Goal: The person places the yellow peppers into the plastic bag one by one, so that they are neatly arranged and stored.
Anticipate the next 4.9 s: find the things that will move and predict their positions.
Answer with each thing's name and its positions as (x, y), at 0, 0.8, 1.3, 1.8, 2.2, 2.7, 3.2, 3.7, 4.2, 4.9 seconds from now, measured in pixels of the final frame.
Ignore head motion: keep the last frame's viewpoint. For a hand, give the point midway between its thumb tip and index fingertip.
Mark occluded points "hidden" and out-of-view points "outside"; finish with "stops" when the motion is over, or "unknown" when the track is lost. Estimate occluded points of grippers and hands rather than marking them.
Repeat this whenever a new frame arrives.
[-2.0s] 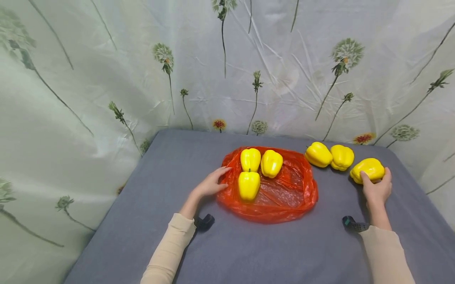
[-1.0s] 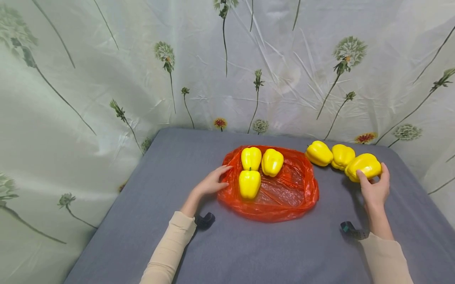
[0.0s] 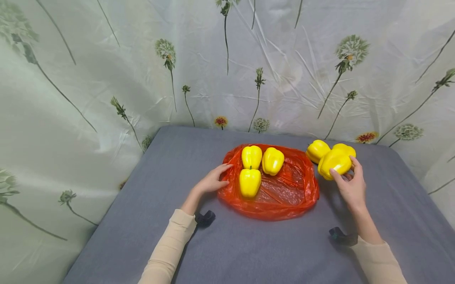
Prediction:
yellow bell pepper: (334, 164) (310, 168) (296, 176) (289, 182) (282, 186) (277, 186) stops
right hand: (342, 163) (315, 165) (300, 173) (291, 178) (283, 182) (276, 185) (274, 184) (273, 184) (282, 184) (306, 173)

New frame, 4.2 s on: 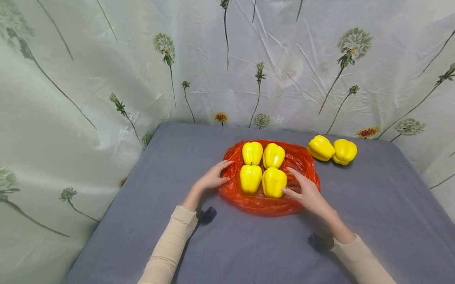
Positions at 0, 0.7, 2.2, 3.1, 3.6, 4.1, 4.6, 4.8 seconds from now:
right hand: (283, 180) (308, 169) (357, 157) (360, 150) (359, 148) (355, 148) (351, 146) (350, 147)

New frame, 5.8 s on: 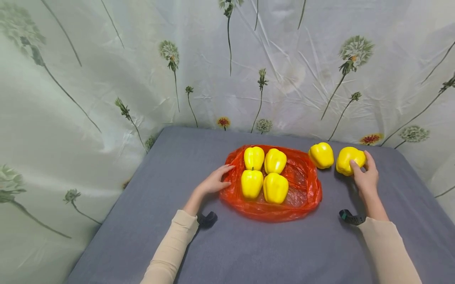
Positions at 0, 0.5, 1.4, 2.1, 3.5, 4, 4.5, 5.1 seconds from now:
yellow bell pepper: (350, 161) (349, 161) (332, 159) (314, 162) (297, 168) stops
right hand: (361, 156) (361, 157) (342, 154) (322, 159) (301, 162) (299, 167) (303, 168) (319, 162)

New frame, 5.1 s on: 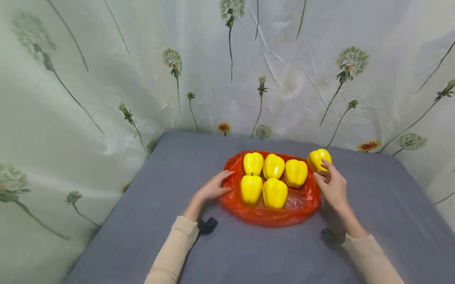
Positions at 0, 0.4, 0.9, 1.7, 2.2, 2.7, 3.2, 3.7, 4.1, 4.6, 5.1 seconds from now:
yellow bell pepper: (319, 160) (319, 160) (319, 160) (319, 160) (318, 159) (316, 158) (317, 160) (324, 162) (330, 163) (332, 164) (325, 166)
right hand: (317, 167) (330, 163) (337, 157) (336, 152) (328, 153) (323, 152) (321, 154) (329, 155) (335, 158) (338, 159) (333, 165)

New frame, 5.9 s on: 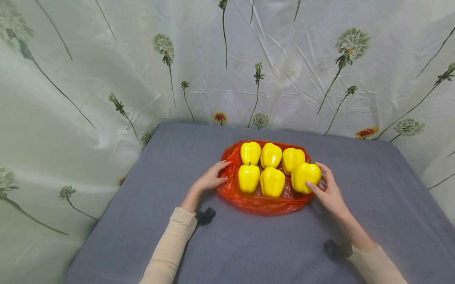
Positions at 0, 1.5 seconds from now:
yellow bell pepper: (306, 177) (297, 188)
right hand: (311, 173) (299, 182)

